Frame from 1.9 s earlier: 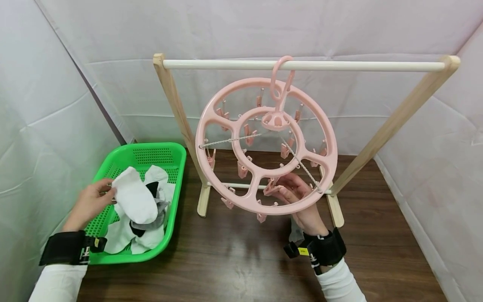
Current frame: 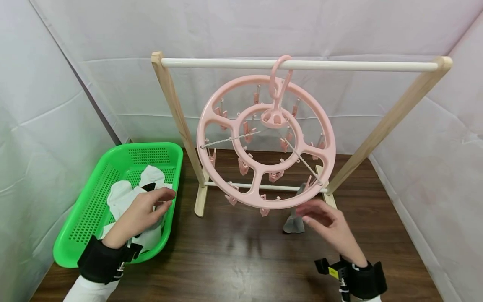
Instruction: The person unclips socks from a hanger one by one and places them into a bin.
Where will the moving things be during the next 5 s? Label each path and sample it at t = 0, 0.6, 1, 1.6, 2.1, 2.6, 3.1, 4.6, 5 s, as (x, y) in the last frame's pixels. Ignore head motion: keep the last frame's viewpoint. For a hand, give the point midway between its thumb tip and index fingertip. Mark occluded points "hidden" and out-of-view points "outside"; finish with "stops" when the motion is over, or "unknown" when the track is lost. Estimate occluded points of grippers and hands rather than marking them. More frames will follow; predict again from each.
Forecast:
gray sock: (295, 218) (295, 218) (295, 218) (295, 218) (295, 218) (278, 249) (274, 250) (261, 246) (239, 239)
left hand: (179, 198) (187, 207) (194, 211) (221, 226) (250, 234) (273, 228) (265, 229) (249, 232) (227, 225)
right hand: (301, 210) (313, 182) (311, 186) (313, 200) (301, 211) (282, 214) (268, 216) (274, 213) (273, 215)

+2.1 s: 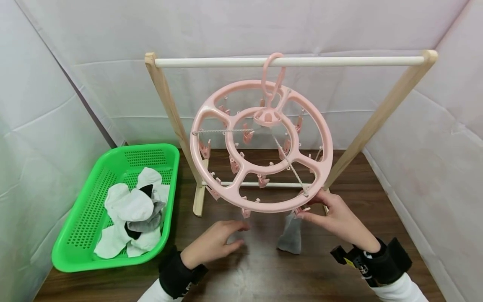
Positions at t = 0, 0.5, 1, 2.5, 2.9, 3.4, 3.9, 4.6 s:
gray sock: (291, 234) (273, 240) (269, 243) (256, 244) (234, 238) (192, 216) (170, 216) (141, 204)
left hand: (249, 231) (271, 224) (263, 225) (248, 229) (226, 223) (188, 207) (159, 198) (123, 192)
right hand: (298, 206) (279, 210) (266, 213) (272, 209) stops

